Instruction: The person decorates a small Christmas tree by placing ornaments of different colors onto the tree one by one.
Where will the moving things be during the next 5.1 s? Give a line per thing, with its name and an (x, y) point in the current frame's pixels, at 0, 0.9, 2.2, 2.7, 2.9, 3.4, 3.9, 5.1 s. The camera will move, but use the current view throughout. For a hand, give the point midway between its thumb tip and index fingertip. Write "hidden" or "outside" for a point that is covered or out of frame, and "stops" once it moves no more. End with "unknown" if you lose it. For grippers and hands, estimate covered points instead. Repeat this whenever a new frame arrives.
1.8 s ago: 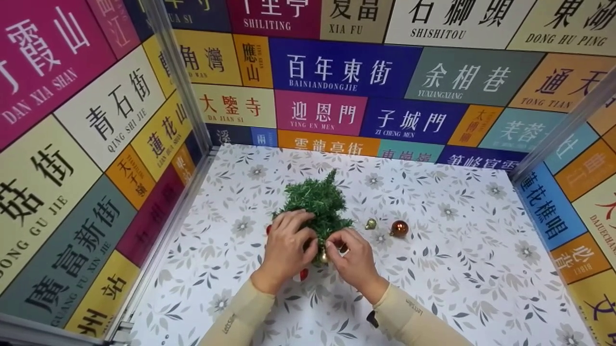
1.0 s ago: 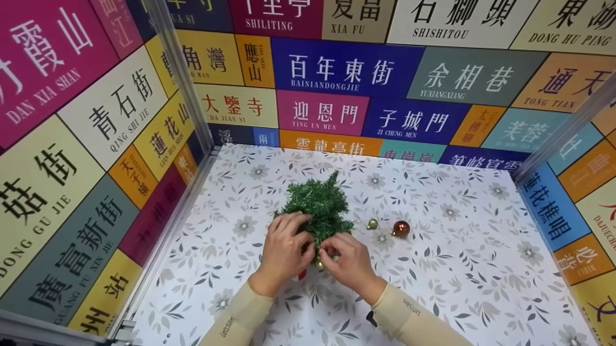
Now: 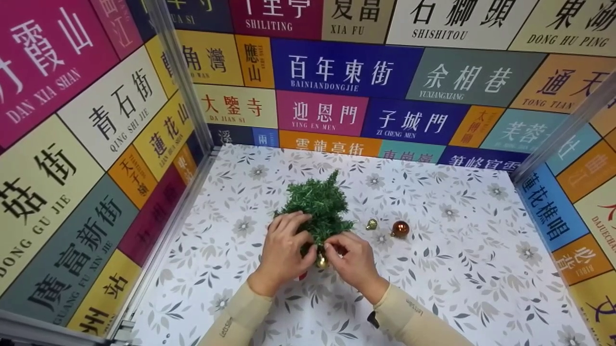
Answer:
left hand: (317, 238) (319, 222) (318, 225) (319, 224) (318, 224) (316, 225) (314, 226) (304, 221)
right hand: (332, 240) (361, 245) (410, 222) stops

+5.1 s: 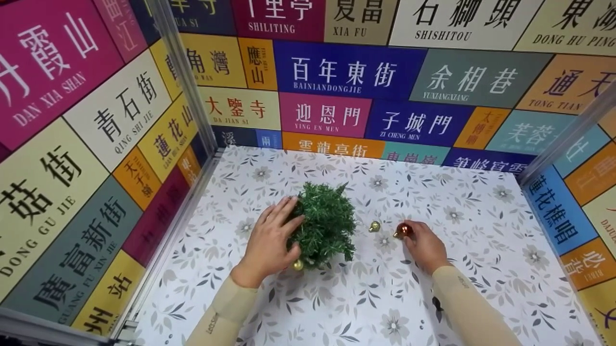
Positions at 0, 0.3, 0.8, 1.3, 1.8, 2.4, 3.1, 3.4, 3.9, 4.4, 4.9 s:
copper ball ornament: (404, 231) (404, 231) (404, 230) (405, 230) (405, 230) (401, 234) (381, 239) (370, 241) (363, 245) (357, 251) (349, 258)
left hand: (306, 223) (305, 223) (302, 221) (302, 221) (302, 222) (303, 222) (302, 222) (302, 223) (307, 225) (313, 234) (328, 252)
right hand: (410, 224) (411, 224) (411, 225) (411, 225) (411, 225) (407, 228) (388, 235) (378, 239) (370, 242) (364, 247) (358, 253)

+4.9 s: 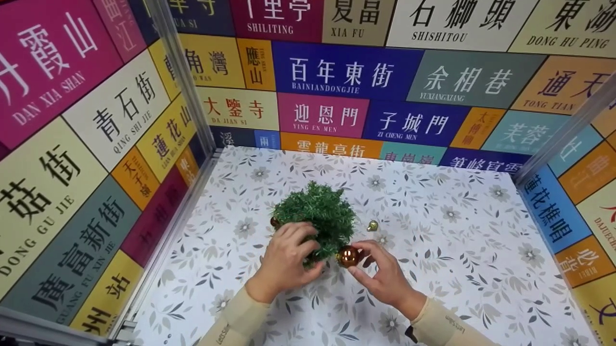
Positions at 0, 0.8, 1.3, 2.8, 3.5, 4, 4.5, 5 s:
copper ball ornament: (347, 256) (342, 264) (342, 271) (330, 274) (332, 273) (334, 263) stops
right hand: (357, 252) (353, 258) (352, 262) (343, 263) (343, 260) (347, 252) (346, 244) (344, 243)

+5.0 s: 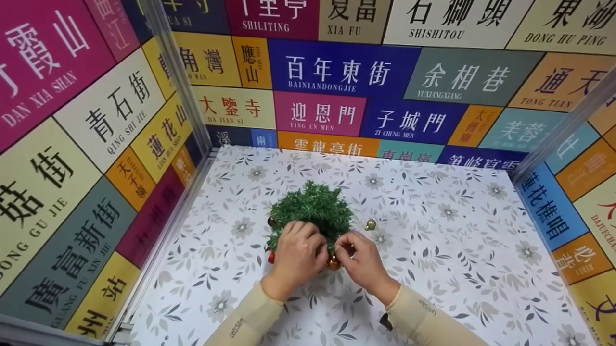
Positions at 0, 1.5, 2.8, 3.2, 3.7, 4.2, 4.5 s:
left hand: (327, 238) (323, 240) (308, 221) stops
right hand: (341, 243) (344, 249) (395, 237) (394, 229) (385, 219) (376, 220) (377, 221)

